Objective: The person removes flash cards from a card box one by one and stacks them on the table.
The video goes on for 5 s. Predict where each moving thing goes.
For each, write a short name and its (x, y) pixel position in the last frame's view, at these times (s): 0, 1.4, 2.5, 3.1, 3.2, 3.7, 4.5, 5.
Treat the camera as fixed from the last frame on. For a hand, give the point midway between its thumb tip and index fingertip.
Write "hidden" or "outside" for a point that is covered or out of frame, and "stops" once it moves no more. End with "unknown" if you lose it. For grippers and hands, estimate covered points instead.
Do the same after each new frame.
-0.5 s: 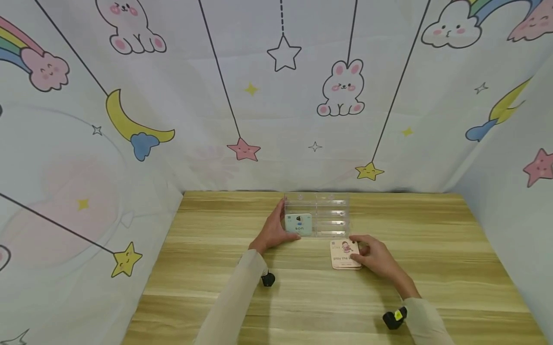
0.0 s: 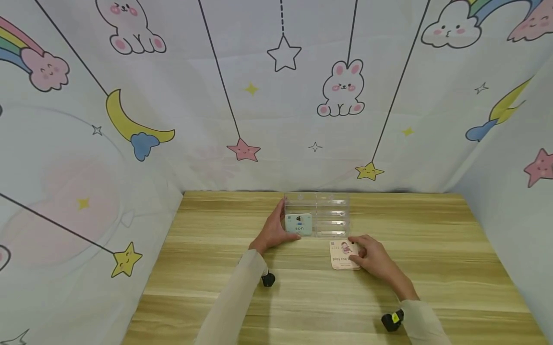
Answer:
right hand: (343, 246) (344, 244) (309, 225) (305, 226) (304, 226) (304, 225) stops

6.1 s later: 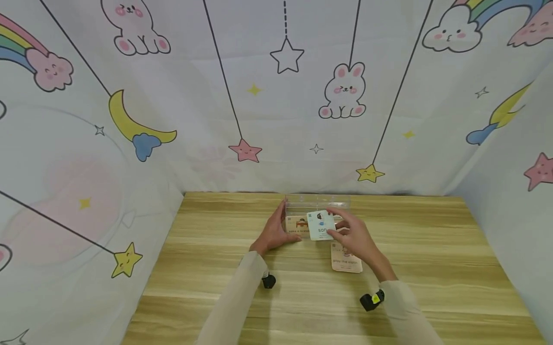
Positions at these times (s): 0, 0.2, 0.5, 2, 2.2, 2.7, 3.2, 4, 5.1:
light blue 'son' flash card: (321, 225) (326, 228) (334, 238) (345, 257) (344, 257) (345, 258) (345, 258) (342, 262) (342, 262)
right hand: (321, 220) (326, 223) (335, 232) (346, 251) (345, 252) (344, 251) (344, 252) (338, 240) (306, 225)

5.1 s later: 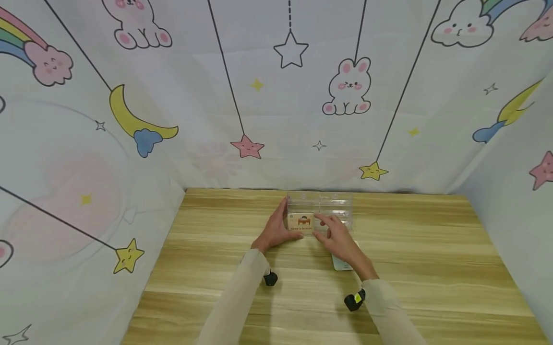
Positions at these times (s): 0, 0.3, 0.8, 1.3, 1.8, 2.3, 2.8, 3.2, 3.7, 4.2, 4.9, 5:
orange flash card with desk picture: (301, 223) (301, 223) (301, 223) (301, 223) (301, 224) (301, 224) (301, 224) (301, 224) (304, 223) (316, 226) (333, 237) (335, 239)
right hand: (308, 223) (308, 222) (306, 222) (306, 222) (306, 223) (306, 224) (302, 226) (302, 225) (305, 220) (316, 221) (333, 230) (335, 232)

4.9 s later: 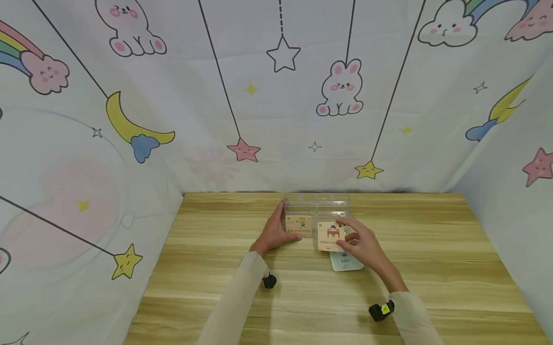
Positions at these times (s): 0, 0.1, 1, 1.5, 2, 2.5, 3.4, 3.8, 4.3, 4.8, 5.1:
orange flash card with desk picture: (331, 237) (333, 239) (340, 250) (341, 252) stops
right hand: (330, 230) (332, 232) (340, 239) (341, 241) (341, 242) (343, 244) (342, 244) (342, 245) (342, 241) (333, 230) (318, 225)

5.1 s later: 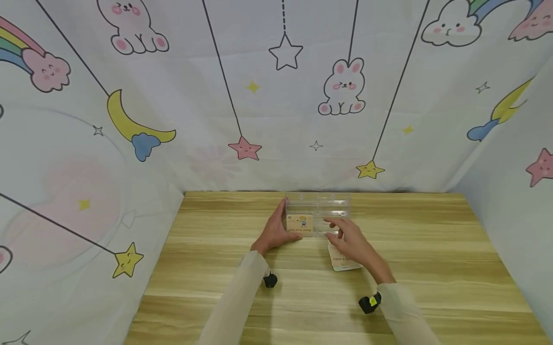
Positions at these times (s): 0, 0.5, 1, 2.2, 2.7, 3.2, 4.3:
orange flash card with child in blue: (300, 225) (300, 225) (300, 224) (301, 224) (300, 224) (309, 224) (334, 245)
right hand: (319, 226) (306, 222) (306, 224) (300, 226) (300, 223) (307, 222) (332, 238)

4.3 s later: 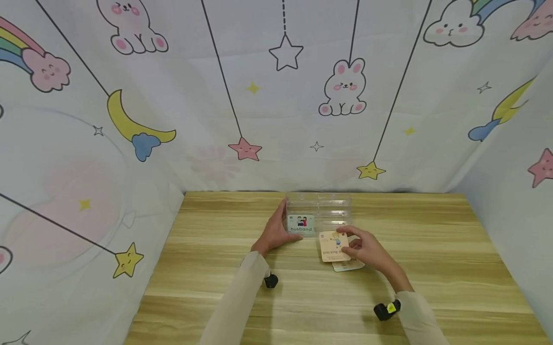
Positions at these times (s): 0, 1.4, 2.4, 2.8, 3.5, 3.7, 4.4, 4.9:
orange flash card with child in blue: (334, 246) (343, 253) stops
right hand: (332, 239) (343, 244) (343, 245) (344, 243) (333, 226) (324, 223) (305, 224) (301, 224)

